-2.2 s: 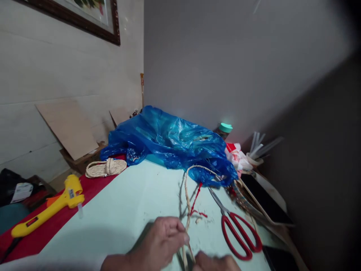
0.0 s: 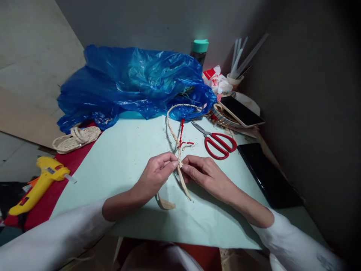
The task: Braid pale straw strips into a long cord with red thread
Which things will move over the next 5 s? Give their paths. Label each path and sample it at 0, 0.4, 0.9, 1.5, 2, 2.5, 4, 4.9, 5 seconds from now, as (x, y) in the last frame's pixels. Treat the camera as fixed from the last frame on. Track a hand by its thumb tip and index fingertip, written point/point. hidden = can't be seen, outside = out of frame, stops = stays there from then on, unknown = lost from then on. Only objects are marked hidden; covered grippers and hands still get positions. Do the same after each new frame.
red-handled scissors: (213, 140) (213, 140) (213, 140) (213, 140) (213, 140) (210, 138) (195, 169) (215, 140) (215, 140)
left hand: (180, 163)/(177, 170) (181, 162)/(179, 169) (179, 162)/(184, 168) (181, 164)/(185, 169) (181, 163)/(179, 169) (179, 160)/(176, 165) (175, 162)/(175, 163) (180, 163)/(180, 167) (181, 162)/(180, 169)
right hand: (183, 166)/(187, 178) (183, 165)/(187, 171) (183, 169)/(181, 169) (185, 162)/(186, 169) (185, 163)/(184, 166) (220, 148)/(220, 145) (197, 171)/(192, 166) (171, 167)/(176, 171) (171, 171)/(175, 169)

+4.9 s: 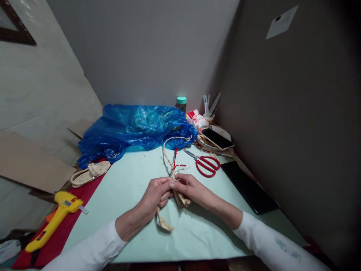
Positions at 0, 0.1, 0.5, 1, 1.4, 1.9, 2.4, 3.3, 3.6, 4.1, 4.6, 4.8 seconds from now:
blue plastic bag: (139, 129) (139, 129) (139, 129) (139, 129) (139, 129) (139, 129) (139, 129) (133, 129) stops
left hand: (177, 181)/(178, 186) (177, 180)/(178, 187) (178, 181)/(177, 185) (181, 181)/(177, 186) (179, 180)/(175, 185) (180, 181)/(177, 187) (178, 182)/(175, 186) (166, 131)/(169, 133) (162, 125)/(164, 119) (164, 124)/(163, 121) (157, 116)/(158, 119) (157, 117)/(158, 120)
right hand: (170, 184)/(175, 189) (171, 187)/(173, 188) (179, 186)/(182, 193) (182, 191)/(181, 197) (178, 187)/(184, 197) (177, 190)/(181, 198) (177, 187)/(181, 196) (188, 130)/(182, 132) (184, 124)/(175, 122) (176, 124)/(175, 125) stops

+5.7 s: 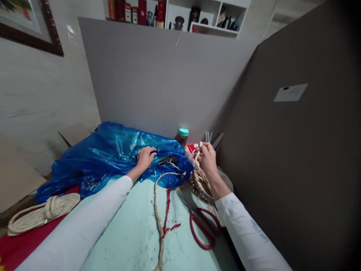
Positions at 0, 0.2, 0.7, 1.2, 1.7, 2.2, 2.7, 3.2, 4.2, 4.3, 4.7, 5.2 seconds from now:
blue plastic bag: (120, 156) (122, 156) (121, 159) (120, 157) (119, 155) (119, 155) (122, 156) (121, 156) (120, 157) (119, 157) (123, 163) (123, 163)
thin pale straw strip: (197, 157) (189, 166) (203, 161) (195, 157) hidden hidden hidden hidden hidden hidden hidden hidden
wide pale straw strip: hidden hidden hidden hidden hidden hidden hidden hidden (198, 161) (202, 164) (182, 181) (175, 195)
left hand: (155, 153)/(157, 152) (157, 162)/(160, 159) (151, 165)/(155, 161) (147, 150)/(149, 151) (148, 146)/(149, 149) (148, 148)/(150, 151) (160, 160)/(165, 154) (159, 160)/(164, 155) (156, 164)/(161, 156) (154, 168)/(161, 158) (183, 195)/(182, 190) (187, 219)/(185, 205)
right hand: (201, 143)/(199, 146) (198, 153)/(198, 156) (211, 160)/(214, 160) (199, 162)/(193, 162) (165, 155)/(164, 155) (167, 155)/(166, 156) (169, 157)/(169, 158) (173, 160)/(171, 160) (223, 171)/(226, 173) (222, 178)/(225, 181) (202, 207)/(201, 207) (195, 212)/(193, 218)

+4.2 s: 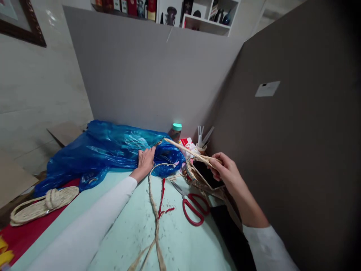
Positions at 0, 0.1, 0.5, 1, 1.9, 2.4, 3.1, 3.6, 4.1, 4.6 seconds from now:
wide pale straw strip: (189, 152) (193, 154) (174, 169) (168, 181) (172, 183) (178, 184) (174, 175) (178, 177) (173, 182) (161, 171)
left hand: (151, 158)/(156, 150) (149, 161)/(155, 152) (175, 181)/(175, 178) (178, 199)/(177, 190) (176, 200)/(174, 192) (184, 213)/(185, 198) (174, 201)/(171, 187) (177, 208)/(176, 192) (177, 207)/(178, 194) (162, 190)/(163, 188)
right hand: (210, 159)/(213, 161) (209, 165)/(212, 168) (192, 190)/(191, 190) (185, 194)/(184, 200) (179, 200)/(177, 189) (181, 198)/(179, 201) (172, 205)/(171, 200) (168, 214)/(168, 193) (184, 201)/(181, 204) (178, 197)/(179, 207)

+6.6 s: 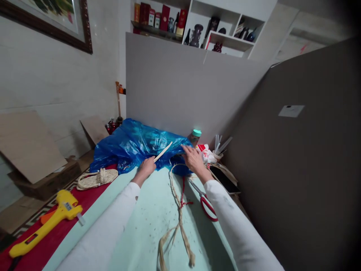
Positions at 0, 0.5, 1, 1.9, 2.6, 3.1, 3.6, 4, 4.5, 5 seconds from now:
wide pale straw strip: (162, 153) (171, 151) (202, 182) (201, 187) (204, 185) (194, 181) (194, 180) (193, 180) (197, 173) (195, 169)
left hand: (159, 163)/(156, 160) (168, 167)/(167, 160) (202, 201)/(196, 198) (193, 190)/(193, 194) (197, 196)/(193, 196) (194, 193)/(192, 193) (192, 194)/(191, 195) (192, 194)/(190, 194) (187, 181)/(183, 185) (192, 182)/(186, 180)
right hand: (185, 157)/(183, 150) (198, 178)/(192, 174) (198, 190)/(195, 192) (198, 191)/(194, 188) (199, 192)/(197, 191) (194, 195)/(192, 195) (192, 194)/(192, 199) (194, 195)/(193, 197) (213, 184)/(215, 192) (203, 190)/(202, 196)

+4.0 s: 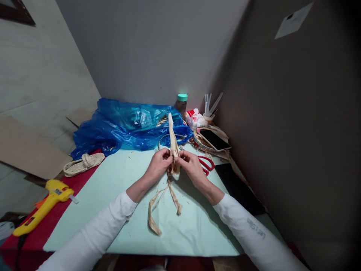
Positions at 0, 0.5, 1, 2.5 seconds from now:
wide pale straw strip: (174, 145) (175, 137) (171, 133) (174, 151)
left hand: (175, 158)/(174, 159) (166, 147)/(163, 151) (169, 146)/(165, 147) (178, 158)/(175, 158)
right hand: (176, 159)/(175, 161) (191, 143)/(196, 150) (181, 151)/(182, 157) (176, 161)/(177, 163)

